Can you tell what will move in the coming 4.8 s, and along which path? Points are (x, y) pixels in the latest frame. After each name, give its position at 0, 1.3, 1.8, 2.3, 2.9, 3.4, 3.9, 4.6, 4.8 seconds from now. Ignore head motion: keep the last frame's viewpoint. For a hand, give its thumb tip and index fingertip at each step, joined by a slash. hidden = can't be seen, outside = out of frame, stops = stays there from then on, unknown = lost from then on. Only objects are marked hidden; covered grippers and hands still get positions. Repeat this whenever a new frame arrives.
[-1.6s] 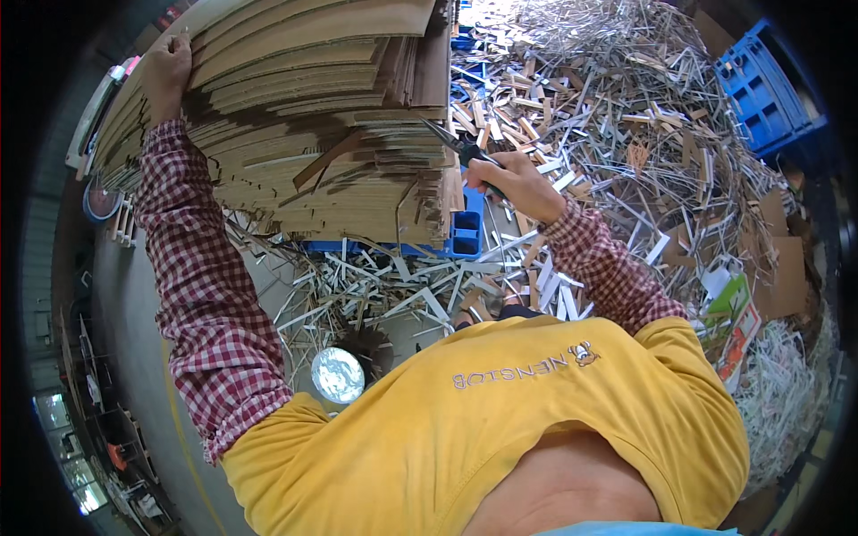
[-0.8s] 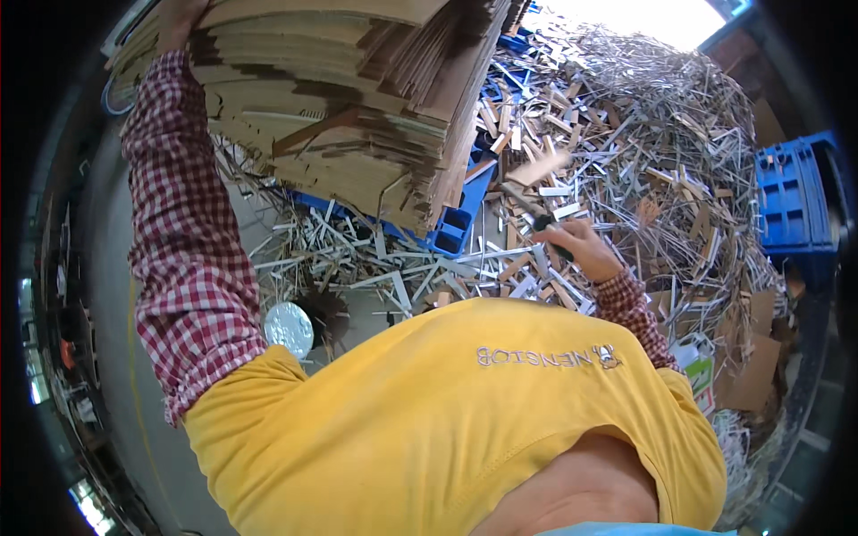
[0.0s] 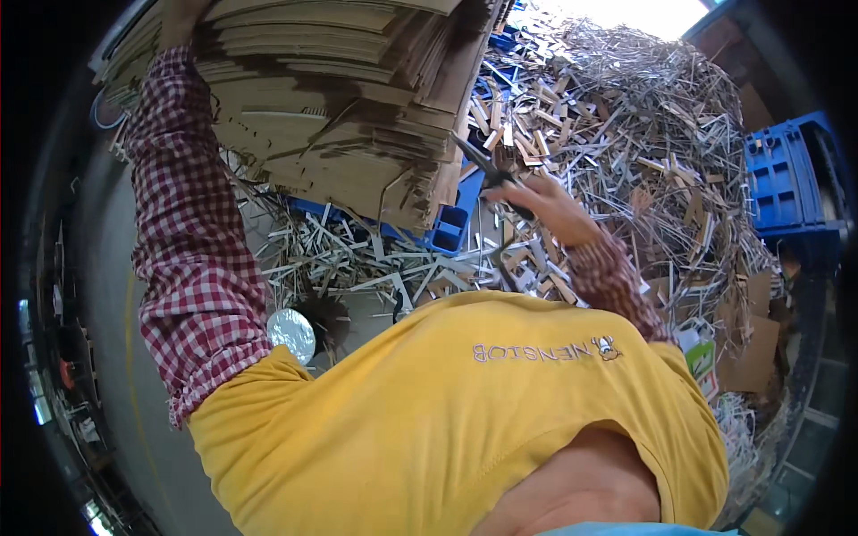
green-handled long-nose pliers: (493, 174) (474, 153) (481, 191) (465, 168) (533, 219) (474, 158) (486, 214) (467, 179) (521, 195)
right hand: (509, 192)/(505, 208) (485, 166)/(475, 188) (493, 213)/(489, 221) (471, 181)/(471, 200) (537, 234)/(537, 243) (482, 178)/(479, 198) (509, 219)/(484, 241) (473, 176)/(465, 197) (527, 199)/(522, 223)

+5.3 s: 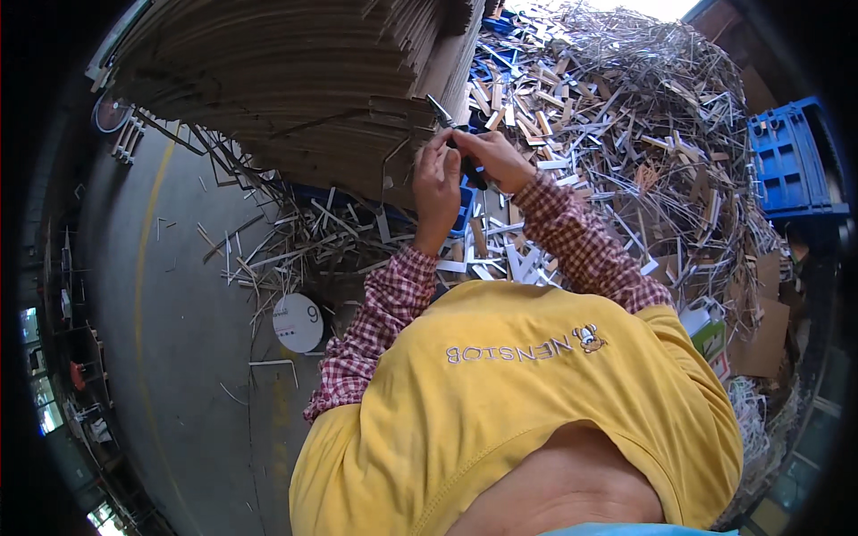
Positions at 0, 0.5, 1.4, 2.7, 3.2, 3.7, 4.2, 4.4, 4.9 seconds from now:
green-handled long-nose pliers: (456, 135) (476, 134) (501, 123) (436, 116) (458, 124) (514, 183) (464, 122) (532, 194) (514, 153)
left hand: (452, 153)/(447, 135) (284, 155)/(273, 138) (313, 33)/(272, 20) (299, 92)/(275, 77) (444, 134)/(446, 120) (444, 183)/(439, 166) (406, 229)/(403, 217) (379, 238)/(378, 230) (389, 226)/(391, 220)
right hand: (461, 132)/(460, 161) (473, 136)/(484, 157) (503, 142)/(515, 156) (437, 121)/(441, 142) (451, 132)/(457, 147) (517, 191)/(519, 201) (473, 149)/(480, 168) (527, 193)/(529, 208) (516, 164)/(514, 181)

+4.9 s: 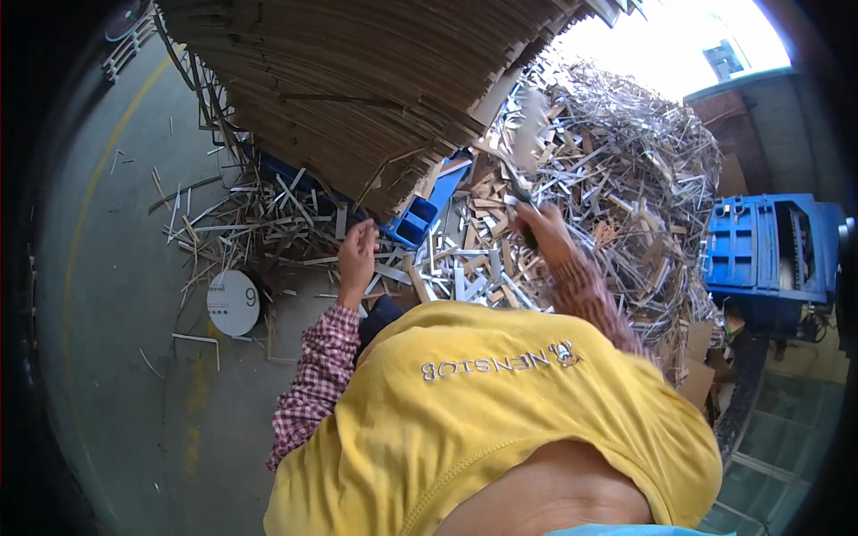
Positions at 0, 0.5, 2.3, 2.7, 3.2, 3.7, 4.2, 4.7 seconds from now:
green-handled long-nose pliers: (520, 192) (497, 168) (503, 189) (459, 169) (484, 195) (511, 228) (530, 225) (455, 194)
left hand: (370, 229)/(372, 222) (364, 224)/(368, 220) (349, 239)/(352, 236) (341, 249)/(344, 245) (319, 256)/(322, 254) (330, 259)/(332, 256) (325, 262)/(329, 260) (337, 246)/(340, 245)
right hand: (520, 203)/(511, 217) (503, 187)/(497, 205) (501, 199)/(490, 215) (462, 177)/(453, 197) (490, 206)/(481, 218) (511, 233)/(505, 245) (519, 226)/(517, 242) (459, 202)/(452, 217)

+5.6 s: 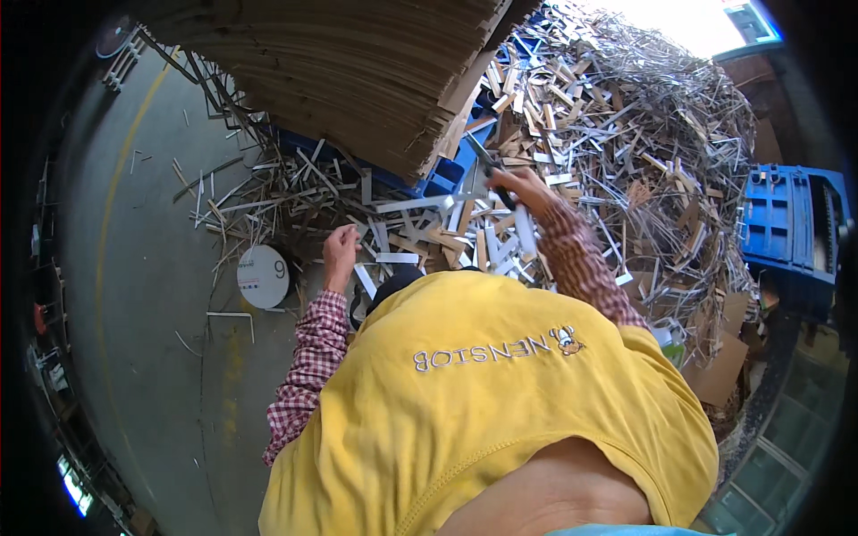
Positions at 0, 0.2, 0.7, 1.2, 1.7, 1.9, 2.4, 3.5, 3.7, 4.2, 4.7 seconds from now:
green-handled long-nose pliers: (491, 167) (474, 140) (470, 144) (470, 139) (472, 143) (482, 184) (469, 186) (451, 160) (483, 191) (489, 199) (475, 197)
left hand: (351, 229)/(354, 228) (354, 220)/(356, 217) (349, 224)/(352, 220) (344, 224)/(347, 220) (329, 231)/(333, 228) (321, 239)/(325, 237) (317, 235)/(320, 232) (324, 227)/(326, 225) (316, 231)/(318, 229) (313, 249)/(316, 246) (309, 250)/(311, 248)
right hand: (494, 171)/(490, 186) (482, 151)/(481, 172) (472, 158)/(470, 176) (472, 147)/(466, 165) (472, 154)/(466, 172) (482, 180)/(475, 196) (474, 188)/(469, 203) (450, 166)/(446, 183) (479, 188)/(473, 204) (482, 187)/(477, 203) (470, 193)/(466, 205)

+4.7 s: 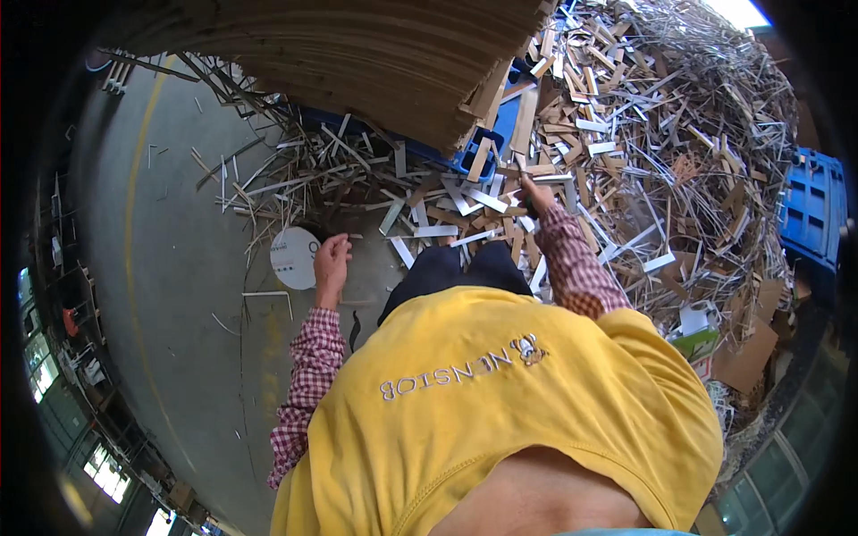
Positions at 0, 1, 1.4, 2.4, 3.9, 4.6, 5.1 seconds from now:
green-handled long-nose pliers: (523, 176) (524, 166) (512, 174) (567, 286) (553, 286) (568, 280) (559, 279)
left hand: (344, 239)/(347, 235) (369, 234)/(370, 228) (394, 214)/(394, 211) (467, 118)/(463, 131) (503, 129)/(498, 132) (449, 125)/(455, 131) (465, 114)/(476, 123)
right hand: (517, 171)/(512, 183) (517, 165)/(513, 181) (511, 177)/(506, 193) (565, 285)/(554, 296) (557, 286)/(553, 300) (567, 282)/(565, 296) (559, 283)/(560, 295)

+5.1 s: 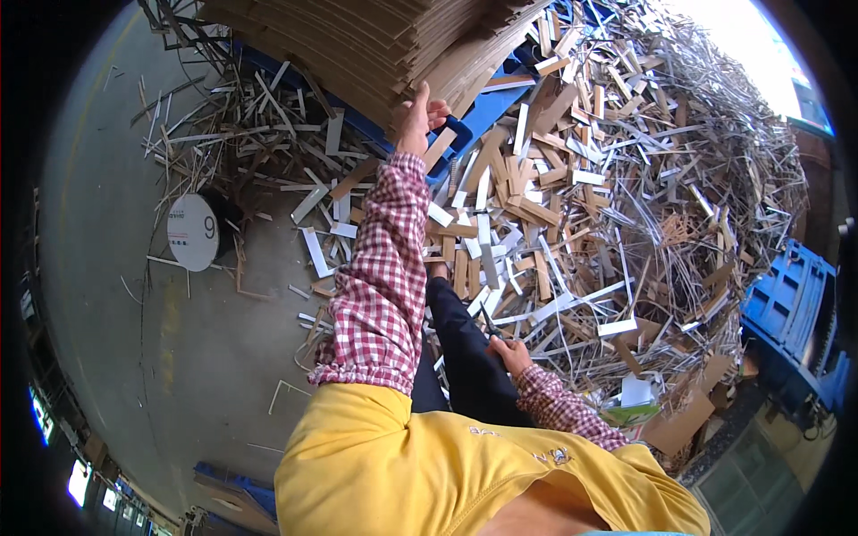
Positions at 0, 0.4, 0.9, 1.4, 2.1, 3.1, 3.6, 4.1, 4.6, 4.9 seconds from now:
green-handled long-nose pliers: (493, 332) (508, 309) (445, 142) (448, 129) (384, 93) (363, 66) (365, 63) (423, 141) (526, 278) (475, 155)
long brown cardboard strip: hidden hidden hidden hidden hidden (314, 35) (316, 34) (375, 118) (474, 256) hidden
left hand: (419, 86)/(433, 103) (430, 89)/(441, 97) (412, 247)/(420, 253) (422, 244)/(431, 250) (380, 226)/(395, 227) (375, 216)/(385, 218) (370, 215)/(380, 216) (374, 216)/(385, 219) (370, 221)/(381, 220) (383, 225)/(393, 225)
right hand: (493, 339)/(490, 352) (505, 313)/(499, 327) (449, 148)/(441, 165) (456, 132)/(452, 157) (385, 86)/(387, 107) (364, 56)/(369, 80) (367, 51)/(365, 76) (423, 131)/(425, 150) (523, 259)/(528, 272) (478, 161)/(477, 172)

